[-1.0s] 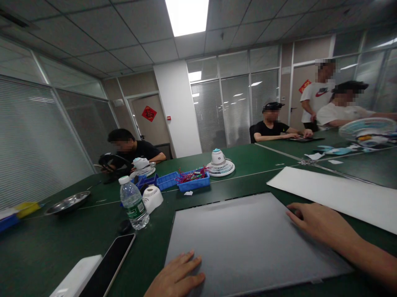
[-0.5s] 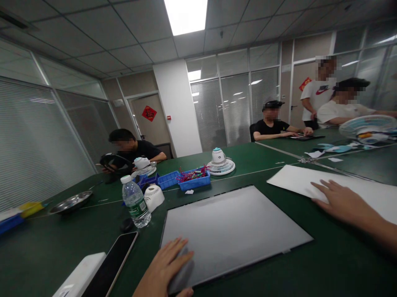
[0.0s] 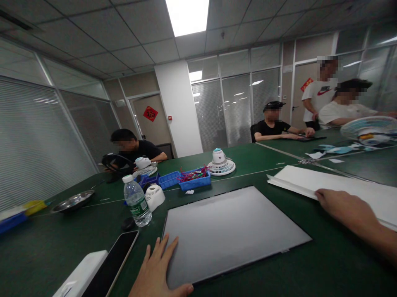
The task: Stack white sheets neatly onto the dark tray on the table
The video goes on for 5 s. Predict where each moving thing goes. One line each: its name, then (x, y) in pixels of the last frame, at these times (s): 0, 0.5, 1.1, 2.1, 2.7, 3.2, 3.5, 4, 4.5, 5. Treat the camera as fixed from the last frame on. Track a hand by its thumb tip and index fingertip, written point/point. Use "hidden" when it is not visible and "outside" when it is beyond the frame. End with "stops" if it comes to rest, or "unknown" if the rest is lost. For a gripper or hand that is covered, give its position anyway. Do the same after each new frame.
opaque white sheet: (341, 195) (341, 195) (341, 195) (341, 195) (341, 195) (341, 195) (341, 195) (341, 195) (307, 208) (259, 227)
translucent film sheet: (338, 191) (270, 215) (243, 225) (226, 229) (226, 229) (226, 229) hidden hidden hidden hidden
translucent film sheet: hidden hidden hidden (338, 194) (297, 215) (254, 224) (229, 228) stops
left hand: (185, 285)/(177, 238) (180, 281)/(176, 235) (180, 282)/(179, 238) (179, 288)/(177, 252) (178, 289)/(178, 254) (176, 286)/(176, 240) (176, 293)/(178, 242) (180, 287)/(178, 258) (174, 291)/(176, 259) (175, 293)/(174, 249)
right hand: (316, 194)/(319, 198) (261, 245)/(253, 243) (277, 214)/(275, 213) (311, 200)/(309, 197) (267, 237)/(253, 231) (276, 218)/(274, 214) (266, 238)/(256, 228) (292, 204)/(290, 192) unknown

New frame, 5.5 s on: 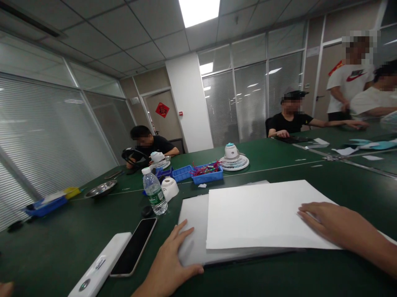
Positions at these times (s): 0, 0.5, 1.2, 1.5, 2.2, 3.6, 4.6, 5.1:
dark flat tray panel: (242, 260) hidden hidden hidden hidden (271, 256) outside (369, 285)
opaque white sheet: (268, 214) (241, 225) (240, 223) (239, 224) (244, 225) (253, 219) outside outside
left hand: (197, 271)/(192, 230) (196, 274)/(192, 229) (193, 252)/(181, 227) (194, 253)/(183, 228) (202, 267)/(187, 226) (196, 275)/(187, 222) (260, 244)/(263, 242) (292, 236)/(293, 229)
right hand: (301, 213)/(300, 213) (292, 245)/(275, 217) (300, 212)/(294, 201) (296, 217)/(290, 203) (296, 211)/(294, 202) unknown

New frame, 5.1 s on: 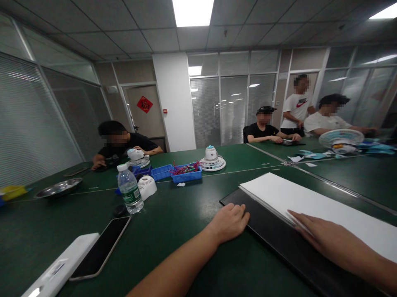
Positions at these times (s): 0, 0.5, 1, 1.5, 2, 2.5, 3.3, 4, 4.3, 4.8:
dark flat tray panel: (282, 243) (244, 236) (221, 238) (223, 242) stops
opaque white sheet: (323, 214) (303, 187) (229, 202) (232, 211) (245, 215) (243, 219) (219, 213) (219, 213) (219, 213) hidden
translucent film sheet: hidden hidden (318, 195) (318, 195) (318, 195) (318, 195) (317, 195) (275, 211) (242, 212) (220, 213)
left hand: (246, 220)/(248, 215) (177, 249)/(187, 239) (183, 257)/(185, 247) (182, 244)/(171, 254) (180, 247)/(186, 248) (182, 268)/(184, 235) (180, 260)/(182, 224) (179, 261)/(175, 218) (182, 260)/(175, 214) (181, 257)/(183, 226)
right hand: (299, 228)/(288, 214) (307, 196)/(308, 196) (245, 226)/(230, 221) (239, 243)/(233, 243) (239, 253)/(234, 249) (270, 203)/(278, 212) (296, 196)/(293, 190) (255, 224)/(241, 220) (246, 232)/(235, 220) (250, 224)/(243, 221)

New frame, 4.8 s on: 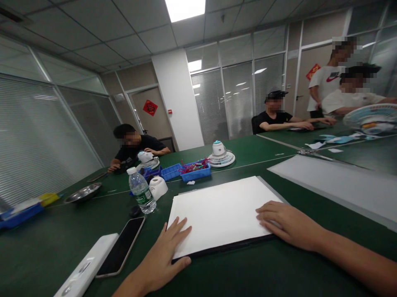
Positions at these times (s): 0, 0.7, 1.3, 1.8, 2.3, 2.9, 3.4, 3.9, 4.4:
translucent film sheet: hidden hidden (306, 183) (306, 183) (306, 183) (306, 183) (306, 183) (306, 183) (323, 193)
translucent film sheet: (338, 186) (332, 187) (292, 200) (256, 210) (237, 213) (227, 215) stops
left hand: (190, 260)/(191, 227) (189, 258)/(187, 227) (186, 259)/(183, 227) (189, 263)/(181, 223) (191, 259)/(184, 225) (189, 261)/(187, 225) (183, 243)/(187, 223) (191, 249)/(188, 225) (188, 249)/(185, 224)
right hand: (264, 224)/(256, 220) (303, 191)/(296, 189) (280, 202)/(267, 194) (265, 214)/(254, 204) (269, 205)/(266, 202) (277, 198)/(276, 193) (275, 201)/(272, 193) (297, 190)/(303, 186) (292, 190)/(303, 188)

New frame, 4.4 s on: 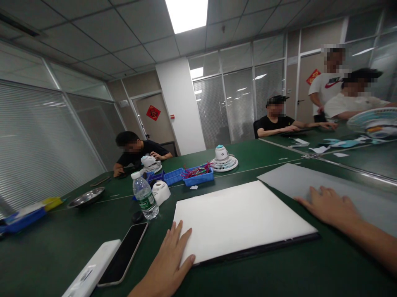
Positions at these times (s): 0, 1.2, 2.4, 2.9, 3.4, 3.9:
translucent film sheet: (335, 198) (255, 220) (229, 223) (229, 220) (231, 219) (233, 219)
left hand: (194, 255)/(191, 230) (192, 263)/(184, 228) (180, 265)/(186, 228) (185, 279)/(187, 230) (191, 264)/(186, 228) (192, 265)/(188, 229)
right hand: (300, 195)/(311, 193) (268, 222)/(261, 207) (278, 212)/(277, 197) (276, 212)/(276, 199) (276, 216)/(274, 199) unknown

